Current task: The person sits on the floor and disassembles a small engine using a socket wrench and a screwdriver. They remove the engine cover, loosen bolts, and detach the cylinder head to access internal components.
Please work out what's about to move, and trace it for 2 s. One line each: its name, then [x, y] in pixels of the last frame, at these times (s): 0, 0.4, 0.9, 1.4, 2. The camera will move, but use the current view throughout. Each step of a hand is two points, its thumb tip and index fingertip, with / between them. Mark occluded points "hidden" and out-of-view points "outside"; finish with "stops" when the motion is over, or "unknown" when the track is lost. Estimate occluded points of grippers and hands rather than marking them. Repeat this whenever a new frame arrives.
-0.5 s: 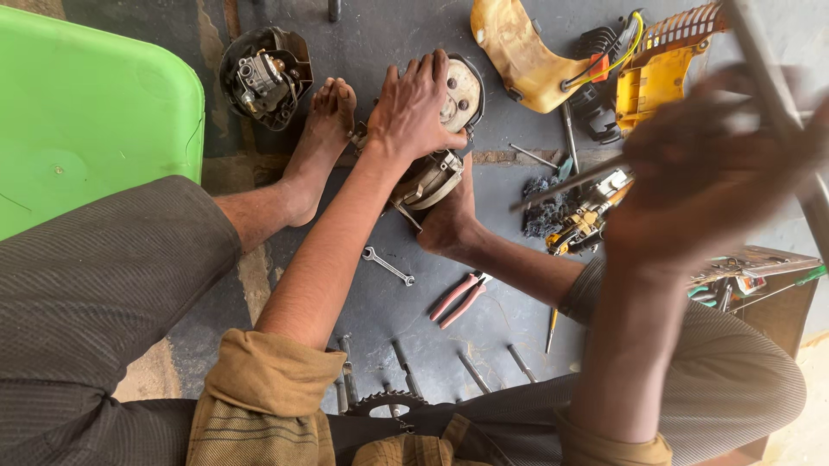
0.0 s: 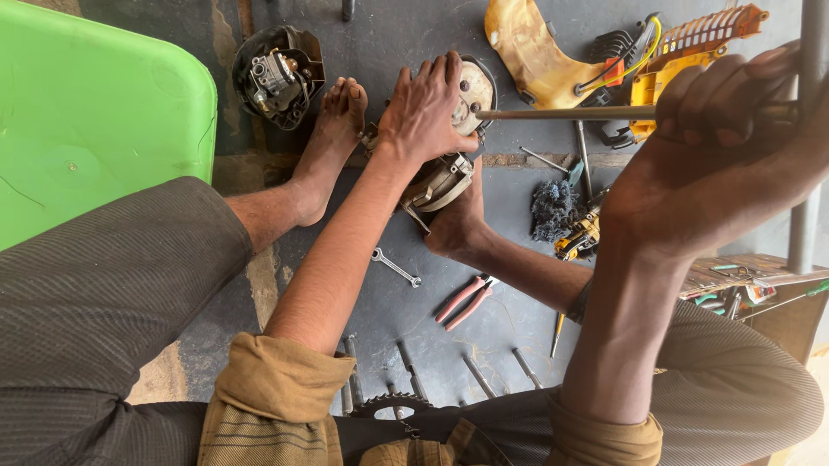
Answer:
metal T-handle socket wrench: [641, 114] [631, 108] [630, 106] [608, 108] [599, 99]
right hand: [823, 108]/[730, 124] [827, 95]/[714, 145] [824, 104]/[726, 100] [713, 90]/[731, 61] [682, 80]/[690, 84]

